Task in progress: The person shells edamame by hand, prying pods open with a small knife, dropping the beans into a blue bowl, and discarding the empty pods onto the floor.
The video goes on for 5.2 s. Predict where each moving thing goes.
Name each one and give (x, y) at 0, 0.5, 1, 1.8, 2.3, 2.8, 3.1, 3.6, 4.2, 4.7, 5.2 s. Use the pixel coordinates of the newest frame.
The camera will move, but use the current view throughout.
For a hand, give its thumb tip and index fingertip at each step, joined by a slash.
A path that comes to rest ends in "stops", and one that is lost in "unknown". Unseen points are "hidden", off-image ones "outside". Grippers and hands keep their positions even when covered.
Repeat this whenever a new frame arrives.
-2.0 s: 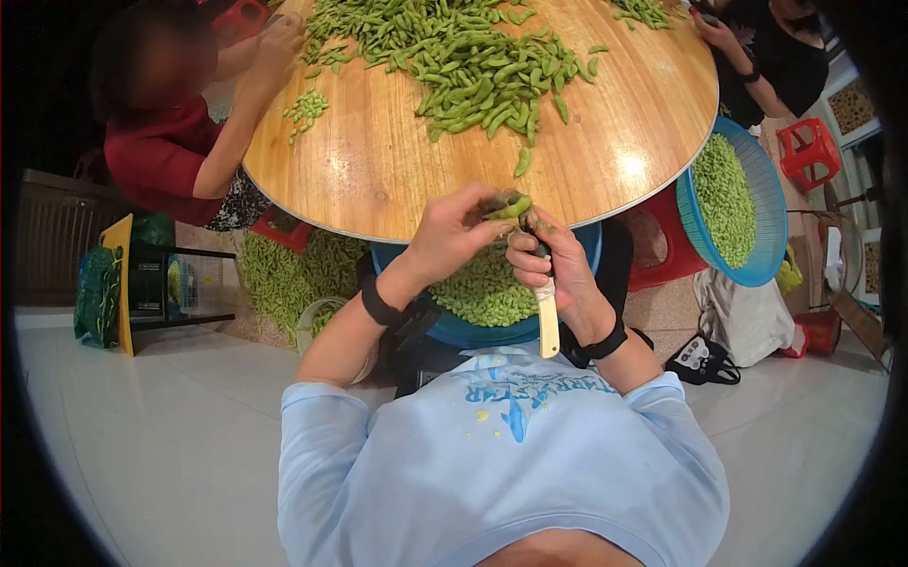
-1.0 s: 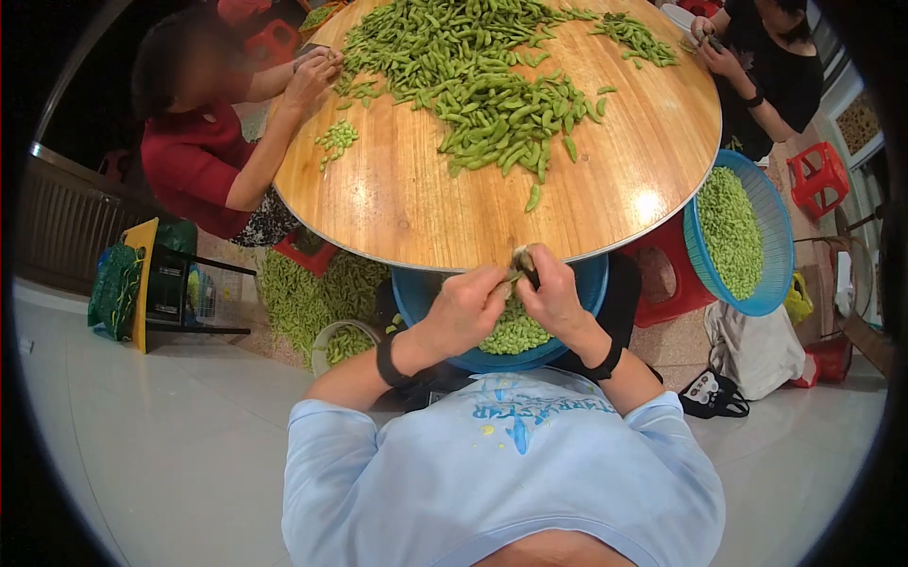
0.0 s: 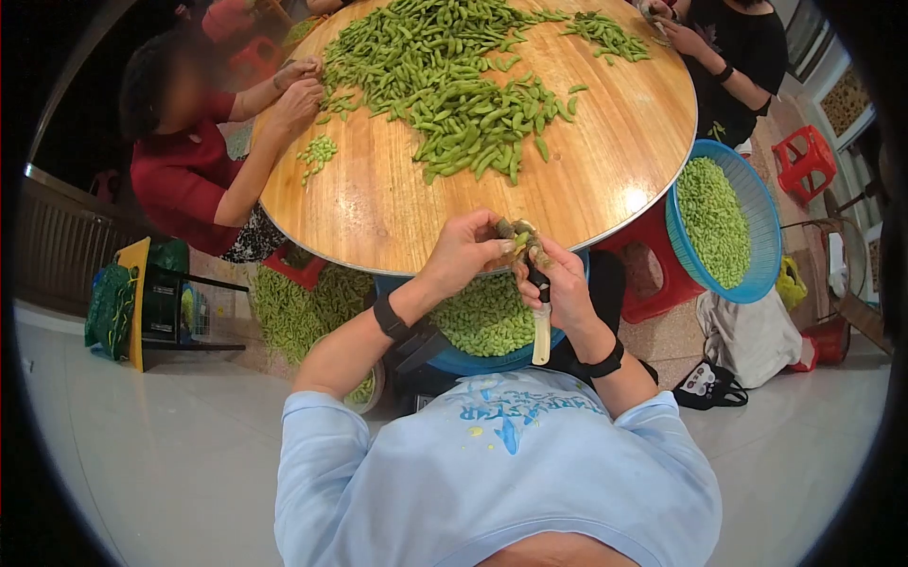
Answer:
small knife with cream handle: (542, 309) (532, 312) (533, 319) (526, 305) (510, 271) (496, 274) (488, 297) (522, 283) (552, 266) stops
green edamame pod: (519, 240) (504, 240) (503, 251) (498, 262) (482, 266) (464, 269) (453, 279) hidden hidden hidden (424, 301)
left hand: (511, 246)/(509, 239) (495, 243)/(494, 233) (489, 246)/(492, 236) (488, 262)/(492, 261) (473, 266)/(469, 247) (452, 265)/(452, 244) (444, 271)/(447, 254) (415, 318)/(419, 299) (441, 297)/(443, 292) (432, 288)/(434, 288) (419, 308)/(435, 304)
right hand: (536, 250)/(517, 239) (523, 259)/(504, 233) (519, 265)/(501, 256) (511, 262)/(503, 249) (496, 267)/(498, 250) (471, 272)/(473, 254) (461, 278)/(463, 265) (495, 290)/(494, 289) (541, 215)/(536, 221) stops

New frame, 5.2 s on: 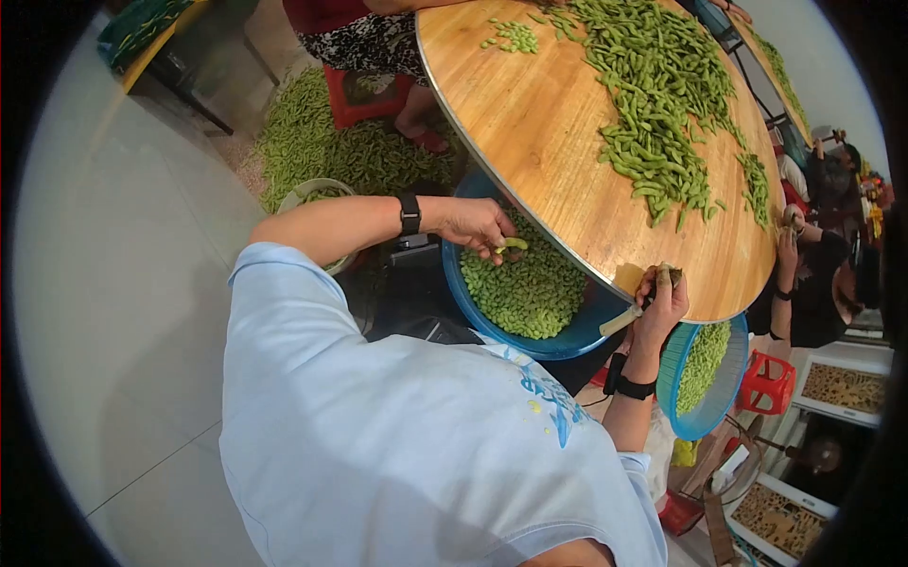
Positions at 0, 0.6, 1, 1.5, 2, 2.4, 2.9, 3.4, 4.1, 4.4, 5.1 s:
small knife with cream handle: (636, 309) (635, 310) (638, 310) (645, 312) (649, 313) (649, 314) (624, 319) (622, 325) (609, 338) (613, 339) (622, 305)
green edamame pod: hidden hidden hidden hidden hidden (650, 187) (646, 255) (642, 261) (635, 268) (637, 269) (615, 291)
left hand: (504, 247)/(514, 253) (487, 237)/(491, 235) (493, 253)/(493, 246) (466, 229)/(460, 228) (657, 172)/(652, 165) (648, 191)/(652, 182) (636, 252)/(641, 241) (628, 255)/(633, 245) (613, 262)/(630, 258) (618, 265)/(625, 257) (609, 300)/(615, 292)
right hand: (664, 269)/(659, 270) (662, 272)/(658, 273) (662, 272)/(658, 274) (669, 275)/(662, 274) (672, 276)/(663, 273) (677, 279)/(668, 265) (653, 273)/(643, 250) (649, 279)/(640, 252) (640, 282)/(633, 259) (644, 287)/(634, 264) (613, 296)/(627, 285)

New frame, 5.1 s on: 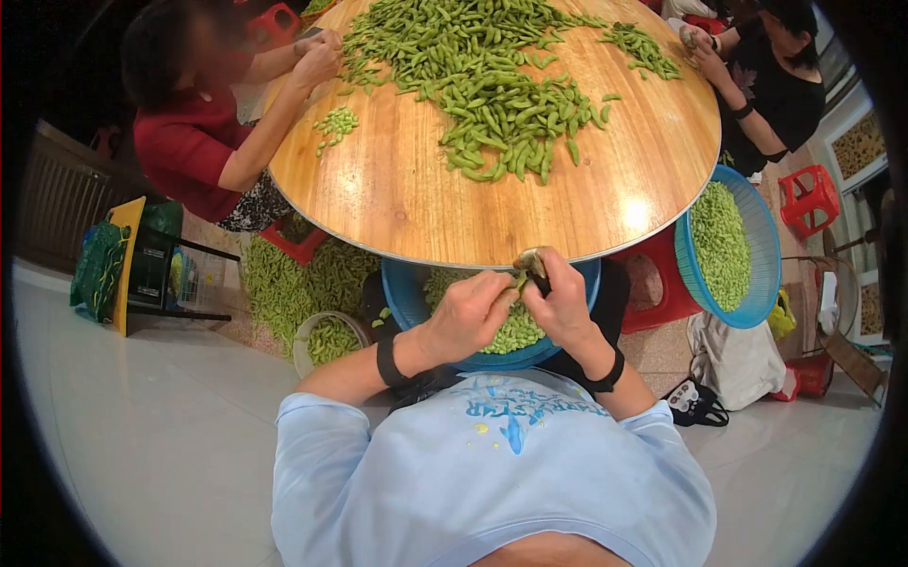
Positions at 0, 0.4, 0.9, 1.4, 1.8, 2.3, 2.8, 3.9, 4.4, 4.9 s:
small knife with cream handle: (542, 283) (526, 301) (537, 297) (536, 349) (532, 329) (533, 293) (535, 305) (538, 267) (522, 284) (537, 293)
green edamame pod: (518, 281) (507, 294) (485, 305) hidden hidden hidden hidden hidden hidden hidden
green edamame pod: hidden hidden hidden hidden (466, 164) (508, 209) (513, 229) (515, 249) (478, 301) hidden
left hand: (510, 295)/(510, 285) (499, 308)/(506, 291) (463, 302)/(476, 293) (442, 172)/(452, 161) (454, 172)/(457, 165) (502, 219)/(499, 212) (508, 243)/(505, 239) (499, 258)/(507, 249) (463, 310)/(468, 300) (455, 188)/(464, 181)
right hand: (528, 282)/(531, 264) (519, 306)/(520, 288) (533, 296)/(530, 277) (515, 302)/(505, 302) (523, 278)/(503, 275) (535, 234)/(516, 224) (533, 244)/(511, 235) (520, 260)/(527, 230) (515, 285)/(515, 265) (517, 292)/(521, 275)

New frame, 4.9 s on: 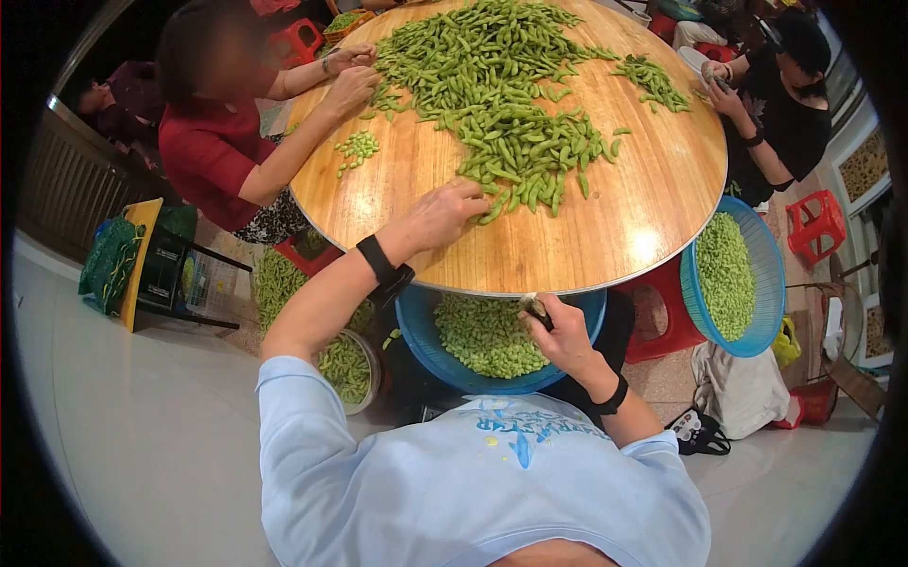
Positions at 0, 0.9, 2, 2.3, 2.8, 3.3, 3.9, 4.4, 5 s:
small knife with cream handle: (543, 320) (538, 338) (544, 312) (527, 322) (538, 357) (549, 336) (544, 345) stops
green edamame pod: (485, 207) (524, 269) (517, 303) (502, 315) hidden hidden hidden hidden hidden
green edamame pod: (492, 214) (492, 214) (492, 214) (492, 214) (492, 214) (526, 243) (529, 272) stops
left hand: (470, 217)/(479, 211) (517, 273)/(518, 269) (508, 304)/(513, 309) (498, 328)/(502, 322) (473, 243)/(482, 230) (519, 250)/(519, 253) (516, 277)/(515, 281) (515, 281)/(516, 281) (511, 293)/(518, 274)
right hand: (525, 318)/(529, 303) (537, 286)/(519, 265) (530, 306)/(526, 292) (513, 323)/(512, 311) (518, 314)/(507, 315) (552, 281)/(538, 261) (541, 290)/(524, 266) (541, 292)/(524, 275) (542, 287)/(527, 275)

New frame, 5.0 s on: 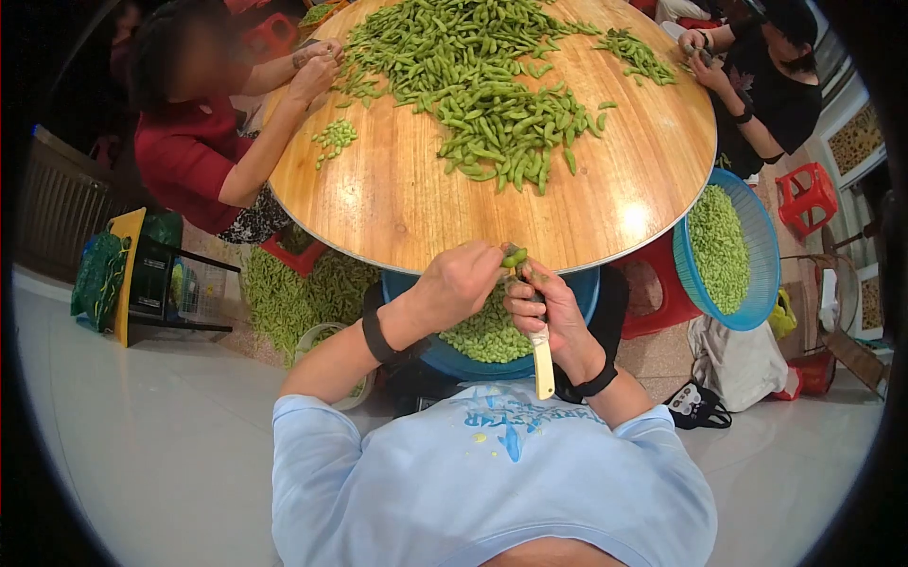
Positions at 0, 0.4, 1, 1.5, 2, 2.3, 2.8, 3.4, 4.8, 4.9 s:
small knife with cream handle: (541, 335) (533, 320) (519, 318) (546, 322) (546, 312) (541, 314) (544, 321) (541, 298) (527, 305) (528, 297)
green edamame pod: (514, 258) (516, 256) (402, 335) hidden hidden hidden hidden hidden hidden hidden
green edamame pod: hidden hidden hidden (486, 138) (522, 233) (518, 239) (514, 243) (517, 251) hidden hidden
left hand: (501, 276)/(507, 257) (502, 266)/(504, 272) (391, 330)/(398, 322) (486, 154)/(487, 147) (511, 240)/(515, 245) (504, 246)/(509, 247) (506, 250)/(505, 244) (504, 263)/(507, 263) (415, 285)/(405, 284) (474, 231)/(461, 227)
right hand: (533, 269)/(517, 257) (521, 272)/(512, 256) (513, 316)/(512, 302) (540, 275)/(522, 258) (542, 252)/(519, 232) (535, 255)/(512, 235) (537, 255)/(523, 247) (520, 268)/(517, 246) (519, 306)/(516, 286) (510, 299)/(507, 281)

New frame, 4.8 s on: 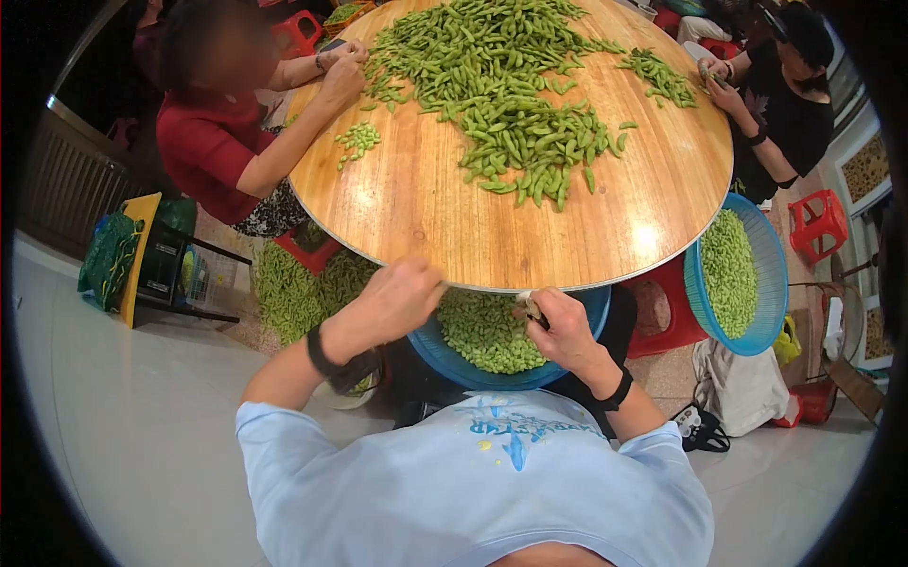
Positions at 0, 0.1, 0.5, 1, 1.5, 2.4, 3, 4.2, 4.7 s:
small knife with cream handle: (539, 319) (541, 311) (568, 318) (551, 326) (554, 330) (562, 302) (547, 305) (561, 314) (559, 320)
green edamame pod: (498, 187) (498, 187) (521, 201) (532, 252) (537, 261) (532, 272) (486, 319) hidden hidden
left hand: (431, 292)/(422, 290) (493, 243)/(480, 238) (512, 207)/(504, 197) (523, 261)/(527, 256) (522, 267)/(526, 264) (518, 278)/(516, 278) (467, 330)/(465, 324) (543, 244)/(548, 232) (534, 250)/(531, 236)
right hand: (531, 319)/(530, 300) (523, 312)/(522, 294) (571, 264)/(555, 253) (548, 273)/(528, 252) (551, 274)/(532, 258) (542, 276)/(544, 257) (538, 299)/(540, 287) (568, 255)/(552, 242) (562, 262)/(547, 250)

